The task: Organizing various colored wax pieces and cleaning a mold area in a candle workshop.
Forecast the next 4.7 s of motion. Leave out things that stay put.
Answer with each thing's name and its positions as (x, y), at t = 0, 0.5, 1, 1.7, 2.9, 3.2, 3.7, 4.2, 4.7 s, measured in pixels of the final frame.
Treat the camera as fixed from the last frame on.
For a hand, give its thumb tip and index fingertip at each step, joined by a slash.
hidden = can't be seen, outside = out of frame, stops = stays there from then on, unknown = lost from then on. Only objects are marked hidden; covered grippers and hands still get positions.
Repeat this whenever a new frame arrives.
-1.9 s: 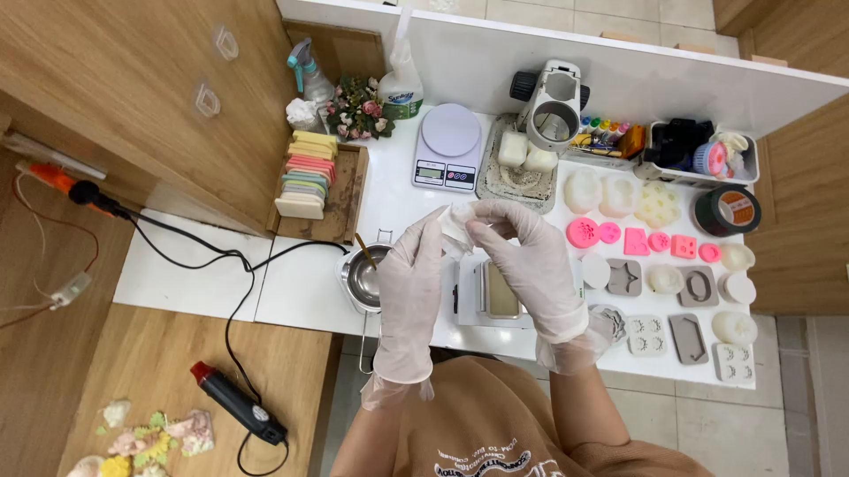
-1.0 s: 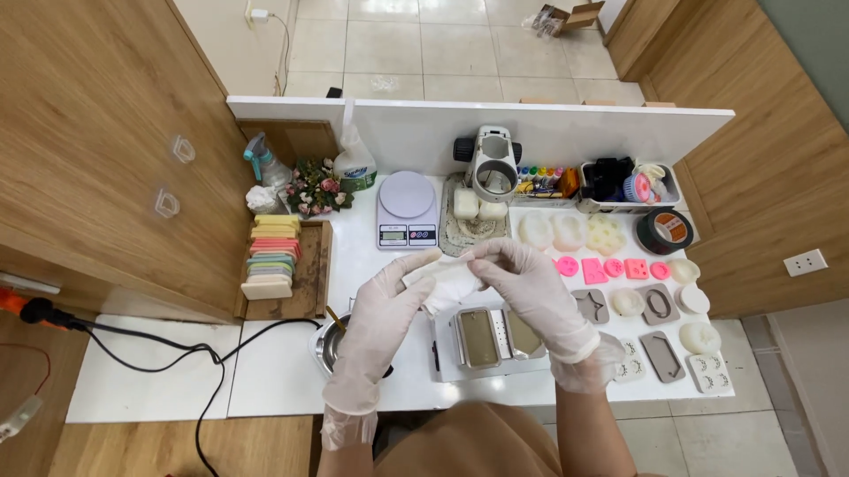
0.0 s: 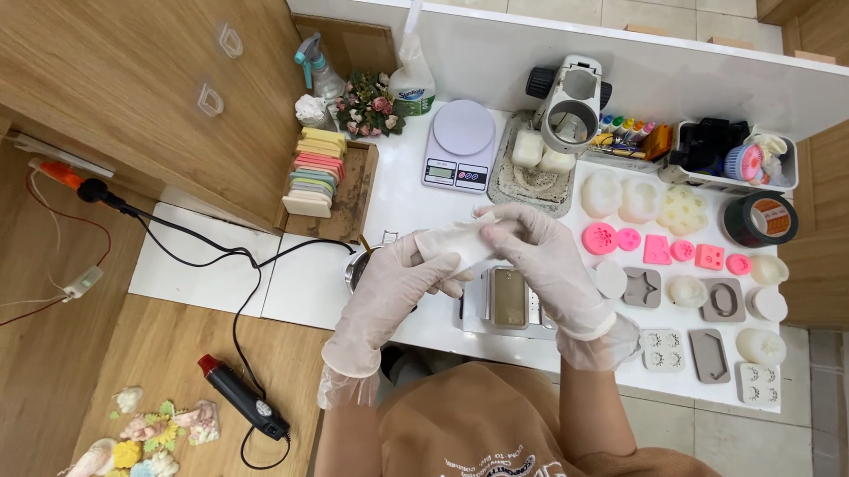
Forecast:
white folded tissue: (455, 244) (456, 248) (473, 229) (520, 185) (489, 244) (483, 261) (474, 268) (478, 269) (460, 241)
left hand: (455, 260)/(465, 248) (439, 228)/(451, 230) (451, 215)/(450, 216) (476, 282)/(405, 242) (458, 215)/(502, 199) (459, 236)/(502, 230) (486, 293)/(496, 238) (462, 273)/(491, 239) (431, 237)/(451, 209)
right hand: (489, 231)/(483, 217) (467, 215)/(465, 216) (498, 185)/(482, 194) (541, 186)/(540, 181) (512, 291)/(495, 263) (494, 281)/(488, 262) (480, 269)/(494, 259) (490, 257)/(501, 243) (449, 264)/(460, 241)

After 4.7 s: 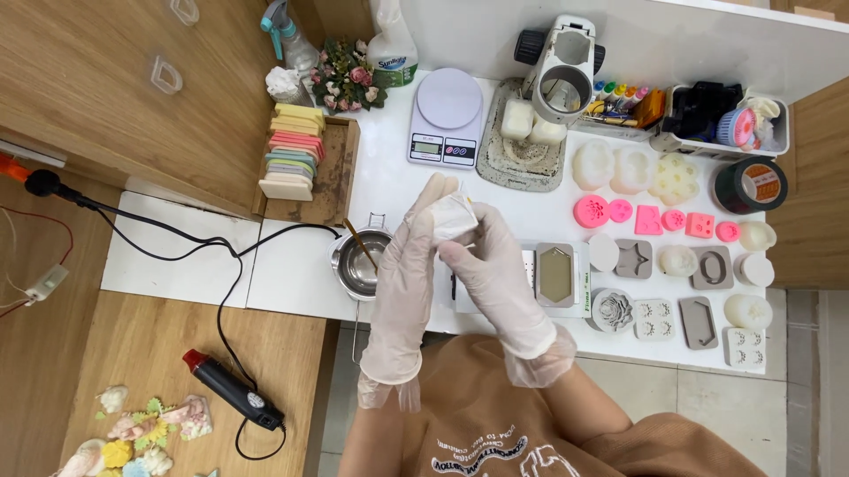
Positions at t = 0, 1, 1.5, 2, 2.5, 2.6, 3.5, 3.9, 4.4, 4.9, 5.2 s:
white folded tissue: (452, 219) (447, 252) (446, 272) (442, 274) (443, 308) (447, 309) (450, 302) (461, 311) (463, 272) stops
left hand: (420, 219)/(441, 184) (428, 235)/(448, 205) (431, 249)/(442, 218) (458, 272)/(474, 253) (462, 309)/(453, 272) (464, 308)/(455, 262) (464, 302)/(450, 257) (475, 322)/(431, 219) (453, 274)/(434, 216) (391, 274)/(458, 233) (447, 279)/(449, 224)
right hand: (441, 243)/(452, 218) (473, 282)/(460, 270) (492, 305)/(452, 284) (488, 315)/(462, 307) (501, 334)/(494, 302) (494, 337)/(486, 313) (501, 303)/(507, 262) (476, 345)/(484, 285) (475, 238)/(492, 259) (464, 294)/(485, 276) (472, 297)/(482, 283)

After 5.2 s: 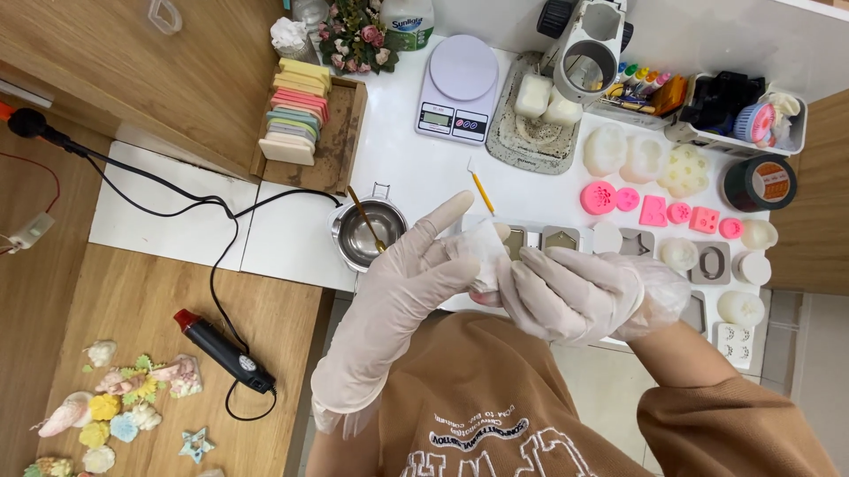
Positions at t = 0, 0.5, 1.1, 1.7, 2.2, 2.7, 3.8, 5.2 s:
white folded tissue: (478, 254) (468, 239) (476, 239) (469, 231) (455, 256) (436, 246) (442, 245) (432, 257)
left hand: (468, 260)/(469, 202) (464, 224)/(469, 187) (458, 227)/(473, 188) (471, 239)/(462, 184) (452, 255)/(441, 204) (419, 261)/(395, 222) (451, 255)/(454, 229) (426, 253)/(431, 230)
right hand: (489, 281)/(502, 267) (507, 269)/(472, 264) (487, 236)/(490, 214) (482, 211)/(512, 168) (455, 240)/(465, 240) (441, 237)/(451, 236) (454, 243)/(465, 232) (432, 240)/(430, 261)

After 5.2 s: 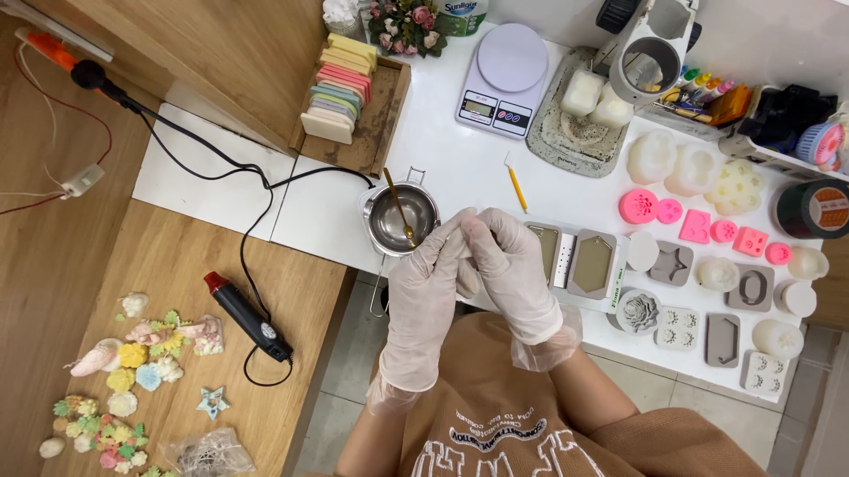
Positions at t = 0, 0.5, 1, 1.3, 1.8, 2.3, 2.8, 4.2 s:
white folded tissue: (467, 242) (438, 250) (432, 253) (468, 292) (478, 273) (483, 253) (420, 286) (485, 261)
left hand: (463, 238)/(469, 216) (426, 240)/(438, 222) (334, 251)/(343, 223) (354, 268)/(363, 265) (353, 257)/(355, 255) (372, 285)/(375, 272) (326, 321)/(333, 308) (485, 278)/(490, 260)
right hand: (469, 226)/(464, 247) (444, 232)/(442, 241) (444, 250)/(444, 251) (477, 300)/(470, 299) (482, 281)/(476, 280) (473, 265)/(475, 260) (419, 289)/(419, 287) (495, 279)/(504, 254)

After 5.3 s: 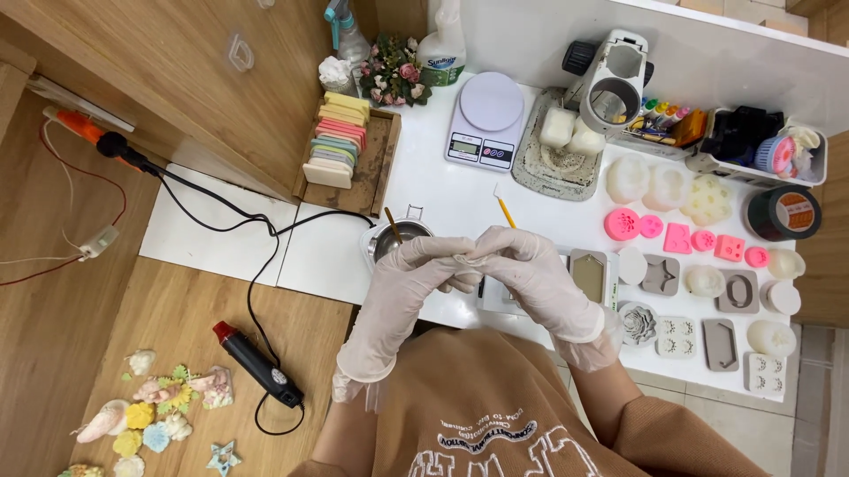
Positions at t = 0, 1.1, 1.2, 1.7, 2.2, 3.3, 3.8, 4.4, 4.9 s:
white folded tissue: (471, 261) (473, 260) (473, 263) (480, 256) (485, 258) (474, 270) (481, 284) (486, 335) (465, 295)
left hand: (458, 259)/(468, 247) (472, 275)/(461, 227) (472, 276)/(462, 231) (482, 268)/(469, 250) (487, 258)/(472, 274) (467, 258)/(471, 272) (486, 290)/(483, 289) (366, 310)/(384, 313) (397, 278)/(410, 279)
right hand: (480, 264)/(475, 259) (477, 266)/(475, 261) (477, 266)/(479, 267) (487, 259)/(487, 263) (485, 265)/(481, 263) (476, 295)/(486, 268) (486, 302)/(480, 285) (490, 330)/(485, 329) (465, 293)/(467, 289)

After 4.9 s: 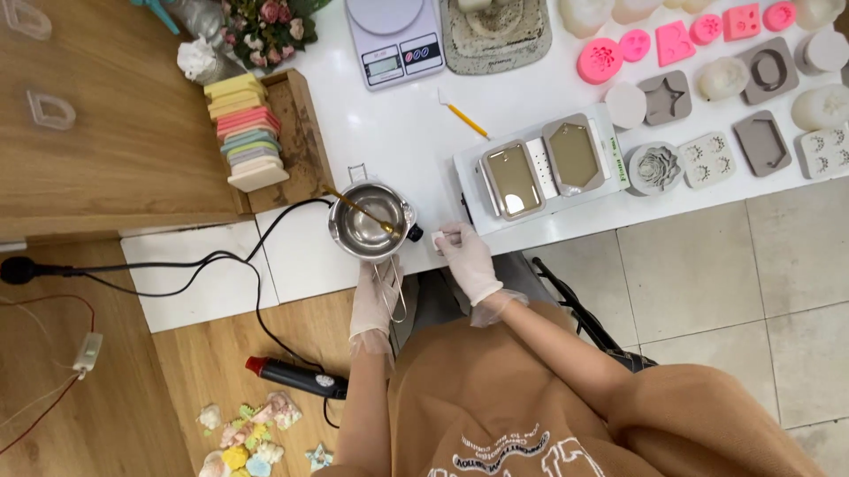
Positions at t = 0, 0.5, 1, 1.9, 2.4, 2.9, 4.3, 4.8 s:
white folded tissue: (438, 240) (429, 210) (425, 216) (421, 221) (422, 227) hidden hidden hidden
small jar stuffed with crumpled white tissue: (203, 61) (203, 61) (203, 61) (203, 61) (203, 61) (203, 61) (183, 61) (197, 71)
left hand: (361, 253)/(379, 245) (361, 261)/(367, 253) (362, 260)/(368, 251) (366, 261)/(368, 251) (364, 259)/(365, 252) (316, 309)/(332, 295) (281, 347)/(287, 339) (247, 307)/(196, 308)
right hand: (436, 239)/(439, 232) (419, 209)/(424, 206) (415, 214)/(417, 210) (416, 217)/(414, 213) (428, 230)/(422, 218) (430, 247)/(417, 232) (164, 89)/(181, 58) (190, 103)/(162, 30)

